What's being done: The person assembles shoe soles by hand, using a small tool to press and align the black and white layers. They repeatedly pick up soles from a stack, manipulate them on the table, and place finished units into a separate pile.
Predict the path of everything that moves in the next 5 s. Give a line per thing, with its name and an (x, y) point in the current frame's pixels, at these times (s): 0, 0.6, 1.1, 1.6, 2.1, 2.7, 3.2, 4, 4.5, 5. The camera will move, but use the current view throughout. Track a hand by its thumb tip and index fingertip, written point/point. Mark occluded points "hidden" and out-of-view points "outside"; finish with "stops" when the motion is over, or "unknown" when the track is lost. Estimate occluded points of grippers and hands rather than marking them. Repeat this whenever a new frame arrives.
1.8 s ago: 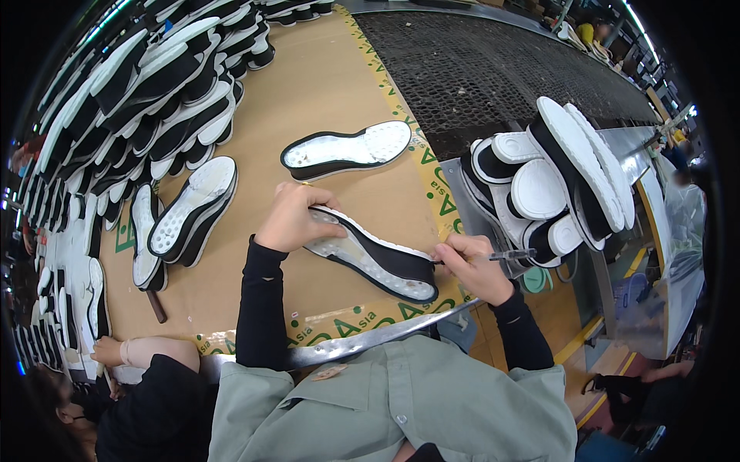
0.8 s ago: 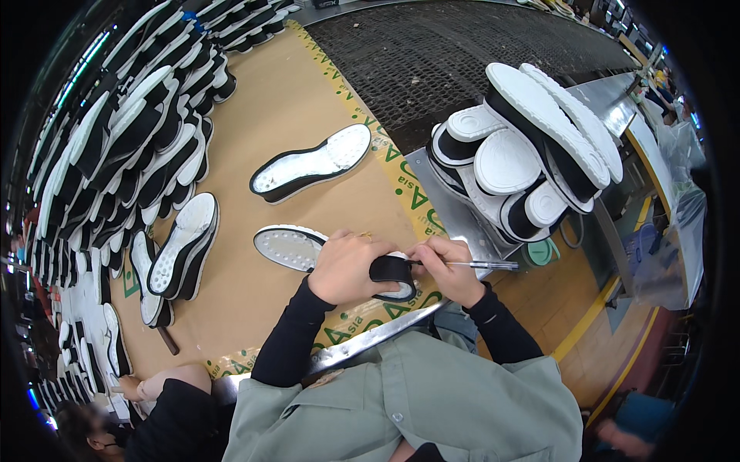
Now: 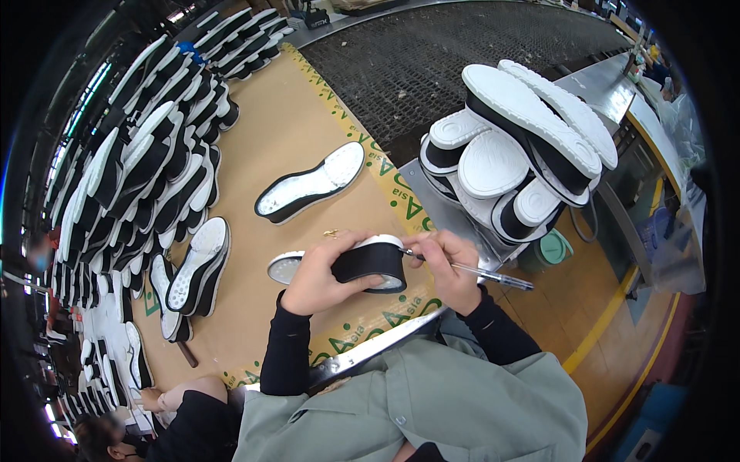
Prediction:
clear ballpoint pen: (474, 270) (482, 244) (496, 241) (475, 209) (455, 221) (463, 255) (459, 250) (432, 226) (404, 230) (383, 237)
black and white wedge sole: (353, 263) (335, 243) (342, 255) (336, 264) (336, 281) (334, 281) (335, 282) (304, 265) (296, 258) (287, 255)
left hand: (379, 282)/(374, 239) (349, 272)/(323, 212) (354, 287)/(326, 216) (353, 293)/(323, 217) (362, 308)/(328, 236) (360, 304)/(325, 234) (362, 307)/(326, 235) (321, 294)/(294, 220) (310, 283)/(283, 212) (291, 270)/(268, 205)
right hand: (423, 242)/(411, 247) (374, 213)/(378, 222) (367, 218)/(384, 230) (377, 191)/(387, 213) (311, 246)/(333, 242) (324, 267)/(344, 254) (304, 265)/(324, 258) (306, 232)/(322, 232) (282, 228)/(296, 225) (283, 219)/(302, 219)

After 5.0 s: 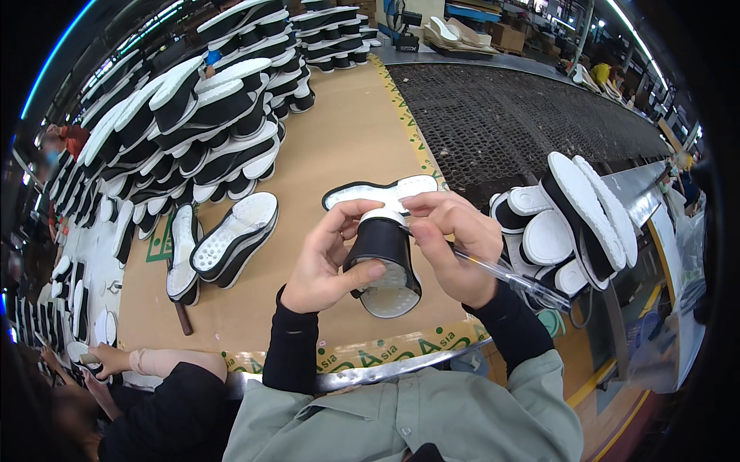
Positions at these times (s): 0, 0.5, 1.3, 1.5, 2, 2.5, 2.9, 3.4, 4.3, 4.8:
clear ballpoint pen: (495, 270) (480, 283) (465, 282) (460, 281) (453, 286) (459, 291) (467, 283) (465, 289) (461, 307) (495, 291)
black and white wedge sole: (384, 260) (377, 257) (371, 255) (369, 254) (361, 251) (361, 251) stops
right hand: (409, 226)/(422, 232) (410, 231)/(422, 246) (392, 230)/(404, 241) (394, 230)/(404, 239) (398, 241)/(404, 254) (396, 252)/(406, 264) (400, 254)/(409, 266) (404, 261)/(414, 273) (414, 272)/(414, 280) (457, 262)/(450, 273)

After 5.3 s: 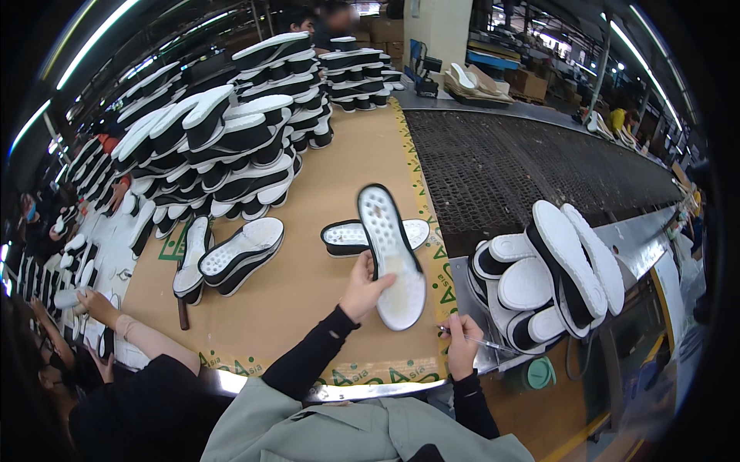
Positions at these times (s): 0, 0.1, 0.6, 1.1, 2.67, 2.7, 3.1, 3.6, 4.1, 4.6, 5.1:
clear ballpoint pen: (480, 342) (478, 341) (481, 344) (478, 343) (478, 345) (477, 347) (553, 381) (584, 299) (553, 320) (440, 329) (432, 304)
black and white wedge sole: (391, 254) (382, 236) (373, 226) (330, 232) (288, 228) (287, 227) (282, 232) stops
black and white wedge sole: (356, 237) (356, 237) (356, 237) (319, 245) (304, 224) (305, 223) (304, 234) stops
black and white wedge sole: (568, 263) (568, 263) (568, 263) (568, 263) (568, 263) (568, 263) (568, 263) (564, 254) (512, 237) (378, 328) (382, 326)
left hand: (394, 275)/(382, 252) (393, 246)/(374, 235) (393, 236)/(375, 237) (334, 249)/(327, 239) (315, 274)/(302, 234) (307, 279)/(297, 237) (284, 276)/(281, 241) (393, 298)/(400, 259) (379, 298)/(376, 246) (356, 307)/(360, 291) (371, 313)/(371, 288)
right hand: (452, 315)/(447, 329) (450, 316)/(446, 329) (453, 318)/(448, 332) (451, 319)/(447, 333) (450, 325)/(449, 337) (448, 326)/(447, 338) (547, 355)/(526, 332) (569, 283)/(586, 264) (522, 291)/(546, 261) (406, 314)/(401, 297) (388, 298)/(391, 298)

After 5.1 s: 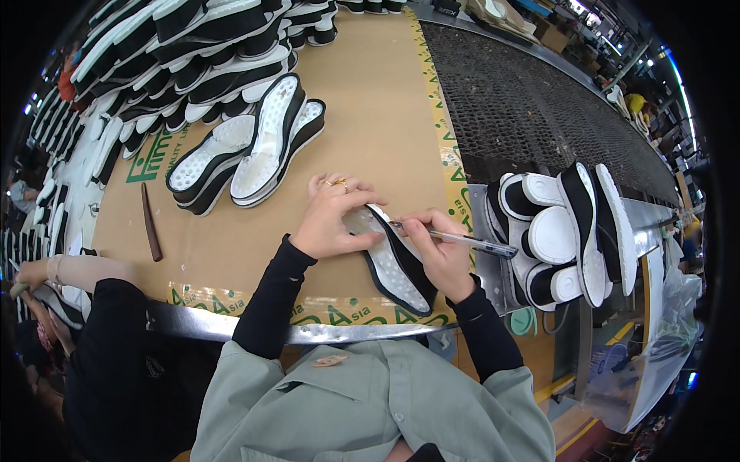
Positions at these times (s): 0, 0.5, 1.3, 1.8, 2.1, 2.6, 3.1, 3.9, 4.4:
clear ballpoint pen: (457, 238) (449, 236) (462, 264) (461, 264) (478, 280) (486, 313) (477, 319) (474, 319) (557, 304)
black and white wedge sole: (387, 254) (387, 253) (385, 254) (385, 252) (387, 253) (389, 252) (377, 243) (377, 241) (449, 248)
left hand: (378, 238)/(379, 208) (384, 239)/(381, 209) (387, 263)/(388, 226) (388, 262)/(390, 225) (386, 262)/(390, 223) (387, 270)/(395, 230) (413, 302)/(429, 265) (412, 301)/(435, 271) (455, 290)/(474, 211)
right hand: (405, 223)/(406, 223) (396, 221)/(398, 220) (412, 249)/(415, 247) (408, 247)/(414, 245) (429, 266)/(435, 264) (448, 288)/(450, 286) (447, 289)/(447, 287) (448, 289)/(448, 285) (523, 257)/(513, 257)

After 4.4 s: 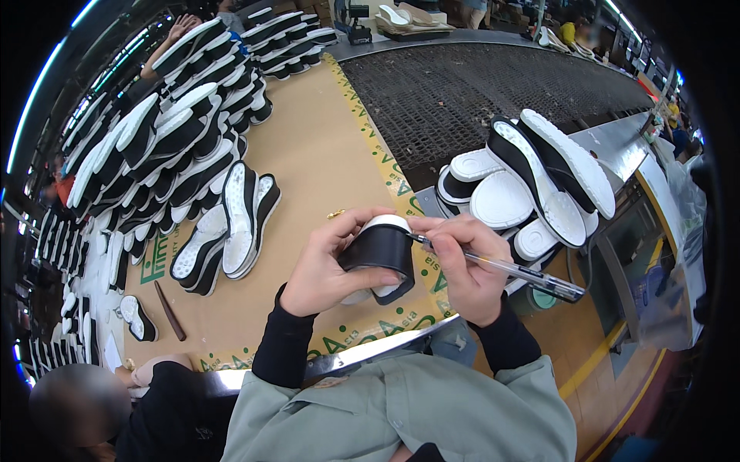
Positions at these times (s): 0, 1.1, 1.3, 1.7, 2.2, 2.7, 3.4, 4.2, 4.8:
clear ballpoint pen: (497, 264) (438, 266) (442, 264) (435, 261) (444, 226) (437, 244) (425, 270) (414, 277) (434, 288)
black and white wedge sole: (376, 256) (351, 264) (354, 264) (355, 263) (353, 262) (351, 261) (351, 259) (345, 256) (344, 257)
left hand: (394, 289)/(389, 217) (340, 264)/(327, 211) (345, 262)/(330, 209) (348, 261)/(331, 208) (345, 262)/(331, 210) (342, 258)/(327, 208) (335, 250)/(323, 204) (325, 244)/(318, 203) (318, 238)/(315, 201)
right hand: (438, 237)/(431, 241) (360, 236)/(366, 230) (364, 235)/(369, 228) (364, 230)/(370, 227) (362, 212)/(362, 216) (364, 217)/(363, 217) (369, 234)/(368, 234) (364, 242)/(364, 242) (378, 270)/(384, 271)

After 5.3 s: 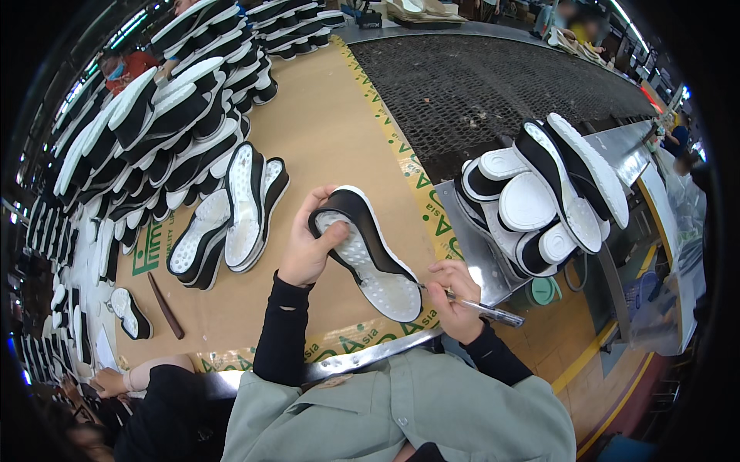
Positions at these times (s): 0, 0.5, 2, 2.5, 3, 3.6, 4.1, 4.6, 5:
clear ballpoint pen: (472, 305) (531, 293) (565, 280) (461, 271) (443, 275) stops
black and white wedge sole: (367, 252) (355, 213) (354, 189) stops
black and white wedge sole: (558, 185) (558, 185) (461, 214) (375, 284) stops
left hand: (345, 226)/(337, 189) (296, 182)/(293, 173) (402, 248)/(405, 214) (338, 261)/(341, 240) (354, 274)/(349, 249) (366, 284)/(361, 252) stops
right hand: (429, 284)/(431, 287) (505, 260)/(499, 247) (539, 241)/(566, 223) (429, 256)/(423, 240) (409, 267)/(402, 253) (389, 268)/(400, 276) stops

